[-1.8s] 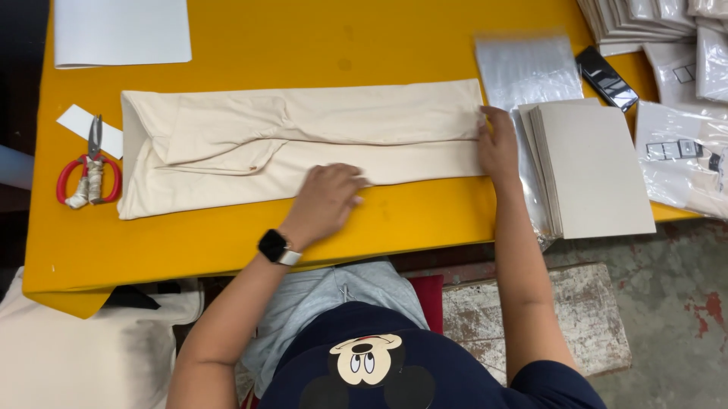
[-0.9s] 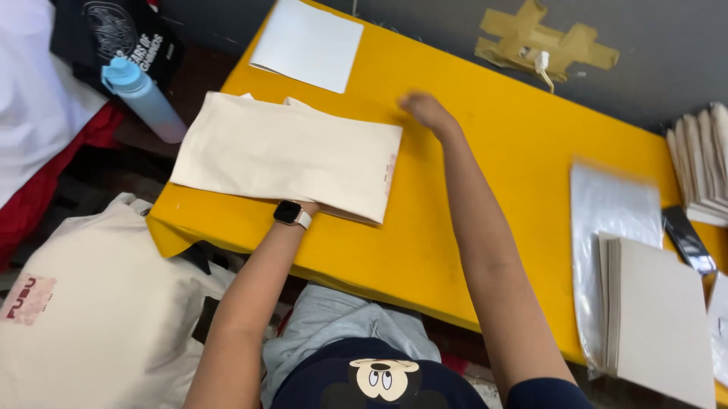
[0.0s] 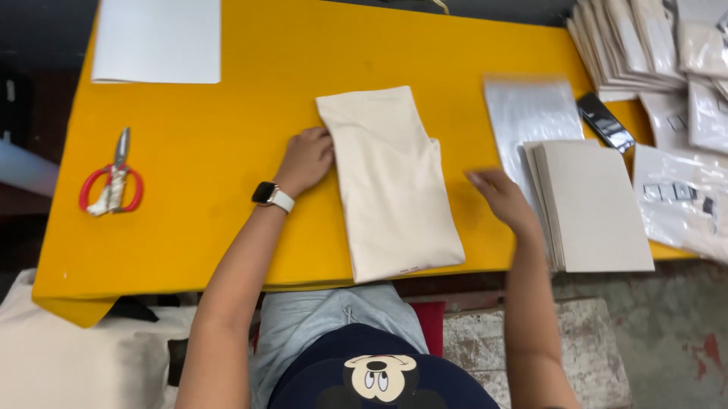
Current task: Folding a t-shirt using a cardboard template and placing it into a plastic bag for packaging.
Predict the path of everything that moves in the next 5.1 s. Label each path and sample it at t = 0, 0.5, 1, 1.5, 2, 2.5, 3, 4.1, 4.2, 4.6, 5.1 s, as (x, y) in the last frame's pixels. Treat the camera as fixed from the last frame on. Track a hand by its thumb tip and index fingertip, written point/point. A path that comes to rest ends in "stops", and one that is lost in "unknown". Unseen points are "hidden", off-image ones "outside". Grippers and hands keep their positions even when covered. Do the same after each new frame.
cream t-shirt: (390, 185) (382, 181) (382, 178) (387, 180) (385, 177) (429, 70) (408, 166) (400, 153) (400, 155) (395, 156) (389, 153)
left hand: (334, 150)/(336, 148) (333, 122)/(328, 126) (330, 115)/(342, 106) (344, 134)/(334, 138) (341, 124)/(339, 126) (359, 2)/(324, 31) (371, 221)/(375, 198) (379, 195)/(378, 201) (379, 197)/(375, 201) (425, 235)/(435, 218) (448, 181)/(442, 177)
right hand: (466, 175)/(470, 173) (425, 119)/(428, 120) (427, 124)/(417, 113) (429, 130)/(431, 128) (430, 129)/(433, 134) (533, 11)/(559, 0) (421, 242)/(420, 227) (371, 201)/(377, 199) (371, 200)/(377, 192) (432, 194)/(437, 186) (462, 189)/(459, 187)

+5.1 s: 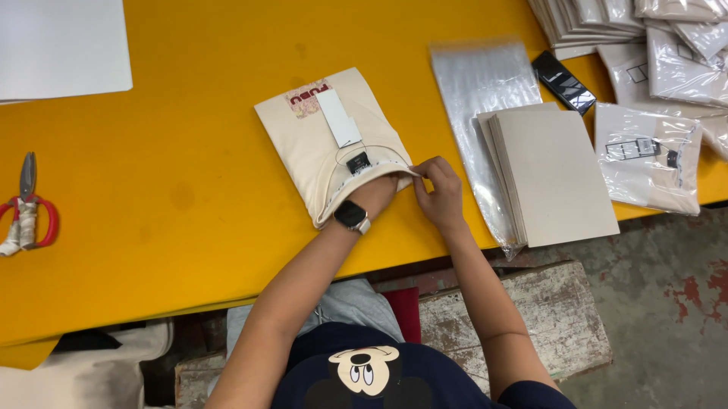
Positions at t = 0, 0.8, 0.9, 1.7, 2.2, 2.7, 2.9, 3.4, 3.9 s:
cream t-shirt: (334, 143) (335, 144) (338, 144) (338, 145) (330, 145) (336, 141) (334, 143) (330, 140) (369, 160)
left hand: (400, 167)/(396, 163) (386, 207)/(380, 199) (378, 235)/(381, 224) (314, 221)/(302, 215) (299, 220)/(292, 215) (305, 224)/(309, 224) (299, 232)/(305, 228) (342, 207)/(351, 182) (373, 172)/(370, 139)
right hand: (416, 173)/(412, 172) (412, 203)/(405, 201) (421, 179)/(418, 171) (396, 140)/(397, 130) (391, 158)/(393, 153) (311, 201)/(309, 189) (324, 228)/(312, 205) (383, 232)/(372, 214) (387, 197)/(400, 173)

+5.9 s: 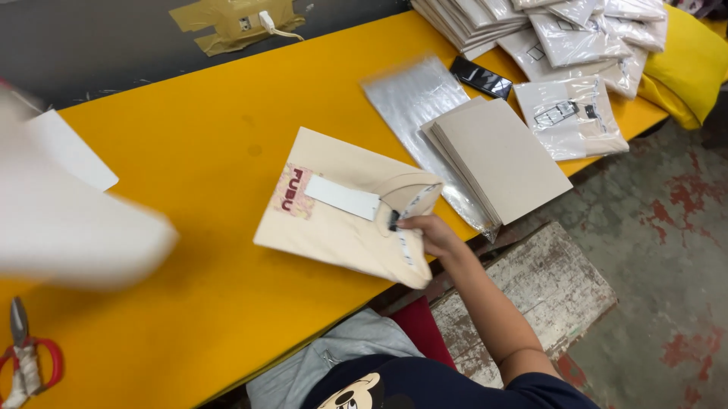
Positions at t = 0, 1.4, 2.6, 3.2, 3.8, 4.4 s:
cream t-shirt: (347, 207) (344, 210) (347, 238) (363, 234) stops
white paper sheet: hidden (240, 234) (287, 213) (294, 231) (301, 237) (307, 226)
right hand: (395, 219)/(385, 200) (385, 215)/(377, 200) (364, 188)/(370, 188) (316, 242)/(305, 217) (317, 252)/(305, 211) (339, 255)/(319, 206)

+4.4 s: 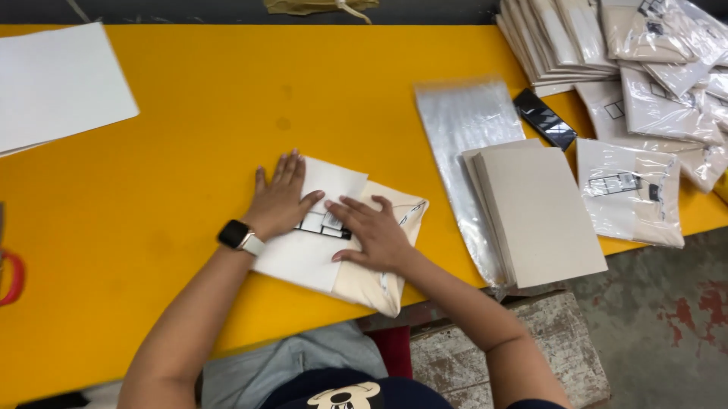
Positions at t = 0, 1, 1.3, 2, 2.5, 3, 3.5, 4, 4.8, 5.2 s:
cream t-shirt: (366, 250) (366, 246) (351, 250) (290, 259) (290, 259) (290, 259) (289, 257) (286, 258) (281, 279) (265, 231)
white paper sheet: (309, 224) (309, 226) (301, 214) (274, 205) (274, 205) (274, 205) (270, 203) (261, 206) (260, 227) (244, 190)
clear plastic bag: hidden (374, 90) (266, 86) (225, 98) (203, 73) (235, 66) (268, 103) (232, 117) (241, 203) (245, 196)
left hand: (322, 189)/(303, 165) (312, 95)/(316, 95) (206, 65)/(195, 49) (253, 162)/(254, 150) (229, 134)/(226, 102) (221, 124)/(228, 122) (214, 163)/(223, 165) (184, 197)/(187, 200) (225, 307)/(232, 299) (230, 294)/(236, 283)
right hand: (332, 266)/(327, 209) (337, 251)/(329, 208) (309, 249)/(317, 199) (287, 200)/(284, 185) (276, 91)/(272, 96) (307, 123)/(297, 114) (310, 197)/(300, 178) (300, 205)/(284, 186) (341, 294)/(328, 248) (339, 252)/(341, 227)

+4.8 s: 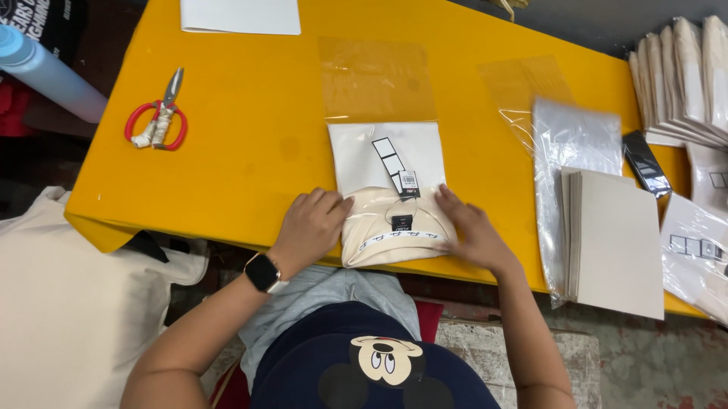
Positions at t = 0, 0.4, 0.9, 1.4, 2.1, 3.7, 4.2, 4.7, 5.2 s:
cream t-shirt: (390, 207) (389, 163) (400, 151) (388, 135) (392, 166) (421, 59) (395, 117) stops
white paper sheet: (387, 157) (382, 121) (387, 104) (372, 91) (358, 196) (403, 88) (392, 79) stops
clear plastic bag: (381, 131) (382, 127) (393, 132) (393, 149) (395, 160) (420, 61) (396, 134) stops
left hand: (344, 211)/(348, 207) (349, 202)/(356, 195) (424, 214)/(444, 197) (440, 246)/(455, 222) (346, 149)/(347, 122) unknown
right hand: (434, 239)/(433, 197) (432, 206)/(445, 185) (452, 242)/(459, 228) (447, 200)/(416, 174) (494, 180)/(511, 155) (527, 23)/(531, 43) (454, 185)/(442, 170) (395, 187)/(394, 182) (460, 140)/(444, 147)

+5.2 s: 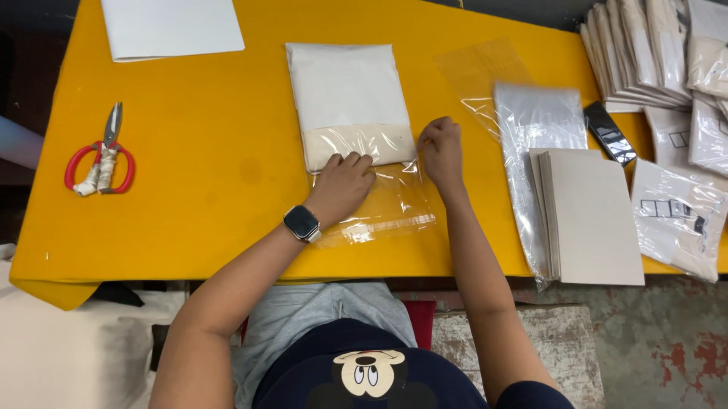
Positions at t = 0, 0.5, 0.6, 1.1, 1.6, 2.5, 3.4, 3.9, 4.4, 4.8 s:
cream t-shirt: (353, 123) (354, 123) (353, 121) (353, 124) (353, 126) (364, 144) stops
white paper sheet: (346, 86) (346, 84) (347, 83) (348, 85) (351, 85) (358, 110) stops
clear plastic bag: (359, 142) (356, 140) (356, 138) (356, 140) (358, 140) (362, 169) (360, 167) (358, 177) (361, 169) (366, 169)
thin adhesive backing strip: (381, 226) (381, 226) hidden hidden hidden (376, 255) (370, 250) (380, 250) (468, 276) hidden
left hand: (367, 185)/(368, 178) (376, 176)/(376, 173) (382, 186)/(382, 184) (406, 185)/(404, 152) (399, 180)/(403, 145) (338, 187)/(335, 150) (340, 197)/(346, 164) (339, 195)/(343, 160) (337, 189)/(344, 157) (329, 177)/(336, 143)
right hand: (428, 139)/(413, 148) (398, 187)/(394, 173) (392, 183)/(394, 177) (403, 166)/(402, 167) (400, 178)/(401, 179) (326, 266)/(319, 261) (426, 297)/(418, 295) (317, 258)/(316, 256) (492, 317)/(489, 316) (471, 212)/(465, 188)

